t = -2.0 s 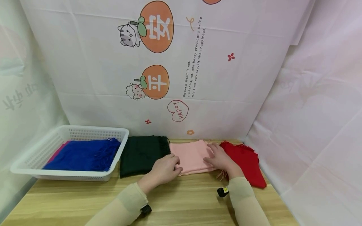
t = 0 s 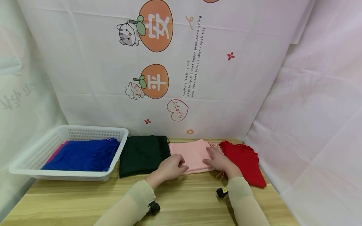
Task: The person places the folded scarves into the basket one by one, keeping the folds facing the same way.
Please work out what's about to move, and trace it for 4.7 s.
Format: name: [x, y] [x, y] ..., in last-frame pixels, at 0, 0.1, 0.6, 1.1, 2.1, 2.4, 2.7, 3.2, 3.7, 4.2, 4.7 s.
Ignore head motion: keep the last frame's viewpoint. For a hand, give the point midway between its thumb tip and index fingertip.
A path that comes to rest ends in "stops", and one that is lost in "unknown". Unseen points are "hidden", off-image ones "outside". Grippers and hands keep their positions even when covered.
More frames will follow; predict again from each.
left hand: [189, 167] [189, 167] [190, 167] [192, 167] [203, 170] [207, 173] [212, 176] [219, 181] [219, 184] [220, 186] [226, 183]

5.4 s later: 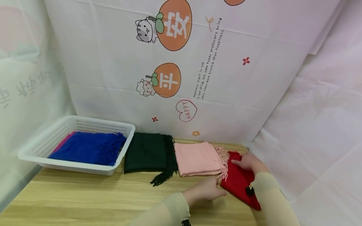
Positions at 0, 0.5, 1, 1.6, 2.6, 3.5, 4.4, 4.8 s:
red folded fringed scarf: [243, 179] [239, 185] [236, 188] [234, 188] [232, 189] [232, 188] [231, 188] [229, 187]
left hand: [227, 193] [222, 192] [217, 191] [218, 190] [219, 187] [216, 185] [215, 184] [213, 184]
right hand: [240, 158] [240, 167] [240, 171] [241, 173] [239, 174] [239, 175] [239, 172] [237, 171]

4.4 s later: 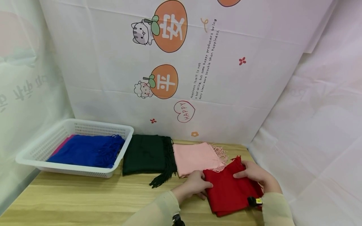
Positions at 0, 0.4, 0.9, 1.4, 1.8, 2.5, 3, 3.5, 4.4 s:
red folded fringed scarf: [230, 188] [228, 187] [225, 186] [216, 181] [205, 177] [191, 170] [183, 168] [176, 166] [163, 163]
left hand: [214, 185] [212, 184] [208, 182] [198, 174] [189, 167] [175, 157] [168, 154] [161, 150] [150, 145]
right hand: [238, 171] [236, 171] [234, 168] [228, 165] [222, 163] [210, 158] [204, 157] [197, 155] [186, 151]

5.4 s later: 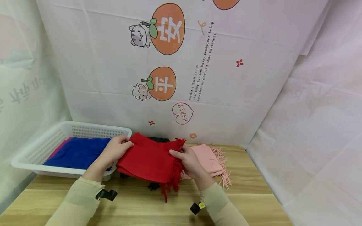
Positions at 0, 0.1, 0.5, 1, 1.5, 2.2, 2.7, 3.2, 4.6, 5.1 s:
red folded fringed scarf: [149, 161] [148, 160] [142, 159] [135, 157] [129, 157] [123, 155] [119, 155] [116, 154] [113, 153] [113, 153]
left hand: [136, 143] [135, 143] [129, 140] [123, 139] [117, 137] [111, 136] [108, 136] [105, 136] [101, 138] [100, 138]
right hand: [174, 149] [172, 148] [167, 147] [162, 147] [156, 146] [150, 146] [147, 146] [144, 145] [141, 145] [141, 145]

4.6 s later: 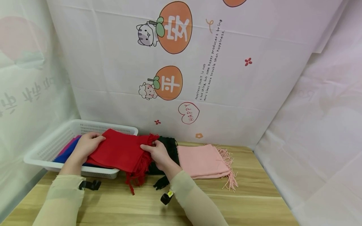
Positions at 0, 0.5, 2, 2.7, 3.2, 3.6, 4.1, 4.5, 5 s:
red folded fringed scarf: [120, 152] [120, 152] [111, 152] [106, 151] [105, 151] [102, 150] [99, 150] stops
left hand: [108, 137] [107, 136] [98, 138] [94, 136] [94, 137] [91, 136] [88, 135] stops
right hand: [147, 144] [147, 145] [140, 143] [134, 143] [133, 143] [131, 142] [127, 141] [126, 140] [124, 140]

